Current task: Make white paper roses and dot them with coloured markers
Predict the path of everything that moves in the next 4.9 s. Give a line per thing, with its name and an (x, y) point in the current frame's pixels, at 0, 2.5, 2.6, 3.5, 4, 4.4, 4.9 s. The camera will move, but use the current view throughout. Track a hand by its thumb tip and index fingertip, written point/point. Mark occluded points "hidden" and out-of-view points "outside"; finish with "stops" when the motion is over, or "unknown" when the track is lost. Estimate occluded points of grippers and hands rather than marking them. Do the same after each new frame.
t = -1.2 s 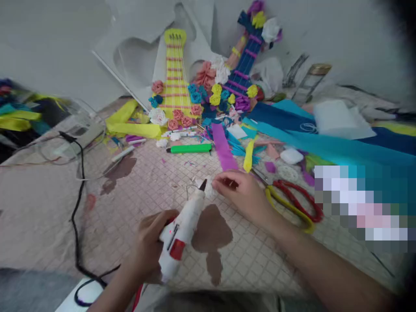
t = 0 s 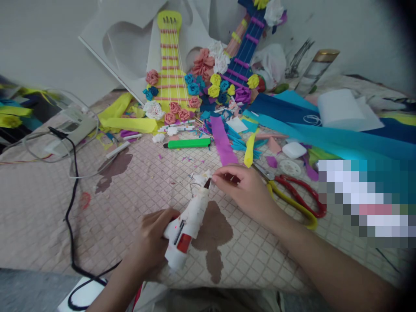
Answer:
white hot glue gun: (188, 225) hidden (92, 169) (98, 168) stops

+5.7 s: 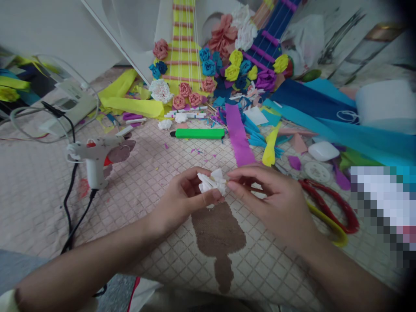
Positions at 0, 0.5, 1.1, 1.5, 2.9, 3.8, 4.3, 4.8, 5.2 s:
left hand: (224, 193)/(217, 183) (218, 186)/(212, 179) (217, 184)/(214, 186) (207, 178)/(210, 176) (209, 187)/(217, 185) (210, 192)/(216, 186) (216, 186)/(215, 179) (213, 184)/(210, 169) (212, 185)/(196, 182)

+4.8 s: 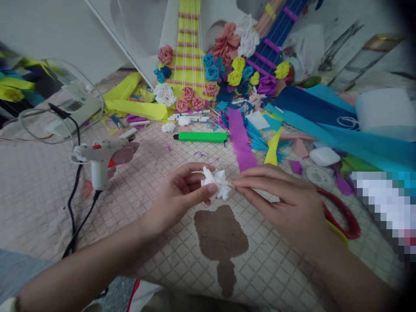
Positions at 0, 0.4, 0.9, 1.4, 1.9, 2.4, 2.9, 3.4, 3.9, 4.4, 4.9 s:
white paper rose: (216, 183) (216, 185) (216, 186) (215, 184) (217, 189) (216, 190) (215, 185) (214, 183) (213, 179) (217, 197) (218, 201)
thin wooden stick: (231, 184) (232, 185) (231, 186) (231, 185) (228, 185) (230, 188) (231, 185) (231, 183) (232, 182) (245, 184) (246, 188)
left hand: (218, 188)/(215, 173) (217, 188)/(201, 186) (211, 184)/(209, 177) (213, 185)/(215, 181) (216, 191)/(216, 183) (216, 188)/(217, 183) (215, 185)/(215, 179) (213, 181)/(215, 175) (210, 179)/(211, 171) (220, 198)/(225, 183) (228, 202)/(229, 190)
right hand: (243, 186)/(235, 189) (241, 186)/(235, 188) (241, 187)/(234, 191) (241, 188)/(233, 187) (243, 187)/(228, 188) (243, 188)/(233, 196) (242, 186)/(232, 187) (242, 185)/(232, 186) (241, 186)/(231, 184) (230, 196)/(229, 194) (227, 192)/(229, 199)

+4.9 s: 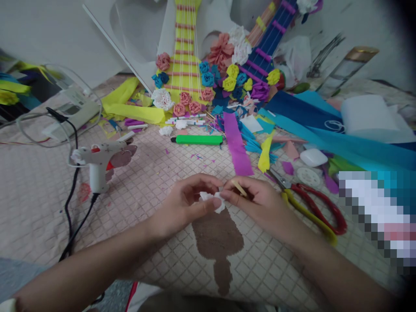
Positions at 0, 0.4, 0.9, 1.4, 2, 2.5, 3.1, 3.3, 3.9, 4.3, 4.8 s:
white paper rose: (213, 200) (213, 196) (214, 197) (213, 192) (211, 189) (212, 191) (214, 196) (214, 196) (215, 197) (219, 203) (206, 198)
thin wooden stick: (239, 188) (241, 190) (241, 189) (246, 176) (220, 189) (219, 187) (218, 189) stops
left hand: (222, 201)/(223, 190) (221, 196)/(219, 189) (226, 201)/(222, 191) (223, 197)/(218, 191) (221, 194)/(219, 187) (221, 194)/(220, 185) (215, 186)/(218, 189) (216, 189)/(219, 189) (212, 191)/(218, 190) (214, 197)/(221, 190) (214, 197)/(220, 194)
right hand: (222, 192)/(224, 199) (221, 193)/(224, 201) (222, 194)/(226, 201) (230, 185)/(223, 178) (227, 190)/(219, 180) (227, 188)/(224, 190) (225, 190)/(223, 194) (226, 190)/(223, 196) (224, 192)/(220, 194) (222, 194)/(221, 200) (222, 194)/(219, 198)

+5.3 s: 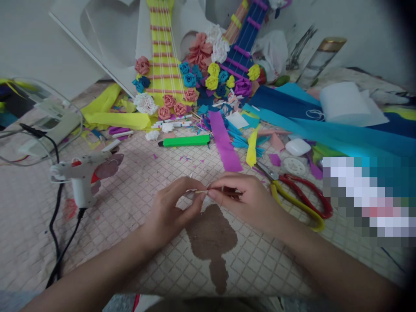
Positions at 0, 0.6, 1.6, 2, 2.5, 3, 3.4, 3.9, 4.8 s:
white hot glue gun: (81, 172) (81, 172) (81, 172) (81, 169) (172, 239) (178, 238) stops
white paper rose: (194, 198) (200, 198) (202, 190) (203, 191) (204, 186) (201, 183) stops
thin wooden stick: (203, 192) (205, 191) (214, 185) (212, 185) hidden hidden hidden hidden hidden
left hand: (201, 197)/(205, 192) (202, 195)/(205, 193) (55, 201)/(41, 196) (103, 180)/(100, 180) (168, 243)/(170, 234) (177, 238)/(178, 237) (179, 237)/(180, 238) (179, 240)/(177, 246) (179, 238)/(179, 241)
right hand: (210, 193)/(207, 197) (211, 193)/(208, 200) (214, 186)/(214, 193) (214, 187)/(214, 194) (216, 185)/(216, 192) (216, 184)/(214, 189) stops

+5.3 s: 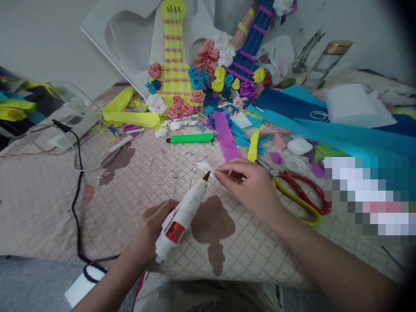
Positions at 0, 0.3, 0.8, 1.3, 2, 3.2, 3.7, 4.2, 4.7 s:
white hot glue gun: (181, 218) (146, 197) (110, 160) (106, 163) stops
white paper rose: (205, 167) (206, 173) (206, 177) (204, 179) (202, 180) (199, 180) (198, 180) (195, 178) (194, 177)
thin wooden stick: hidden (214, 172) (215, 173) (212, 175) stops
left hand: (180, 221)/(182, 217) (160, 203)/(165, 199) (120, 172)/(115, 185) (72, 187)/(65, 171) (216, 193)/(209, 181) (209, 186)/(206, 179) (208, 185)/(205, 179) (206, 180)/(201, 176) (204, 179)/(200, 174)
right hand: (219, 174)/(216, 177) (218, 174)/(215, 179) (217, 175)/(214, 180) (215, 177)/(214, 185) (216, 179)/(214, 189) (216, 178)/(210, 180) (216, 179)/(210, 179) stops

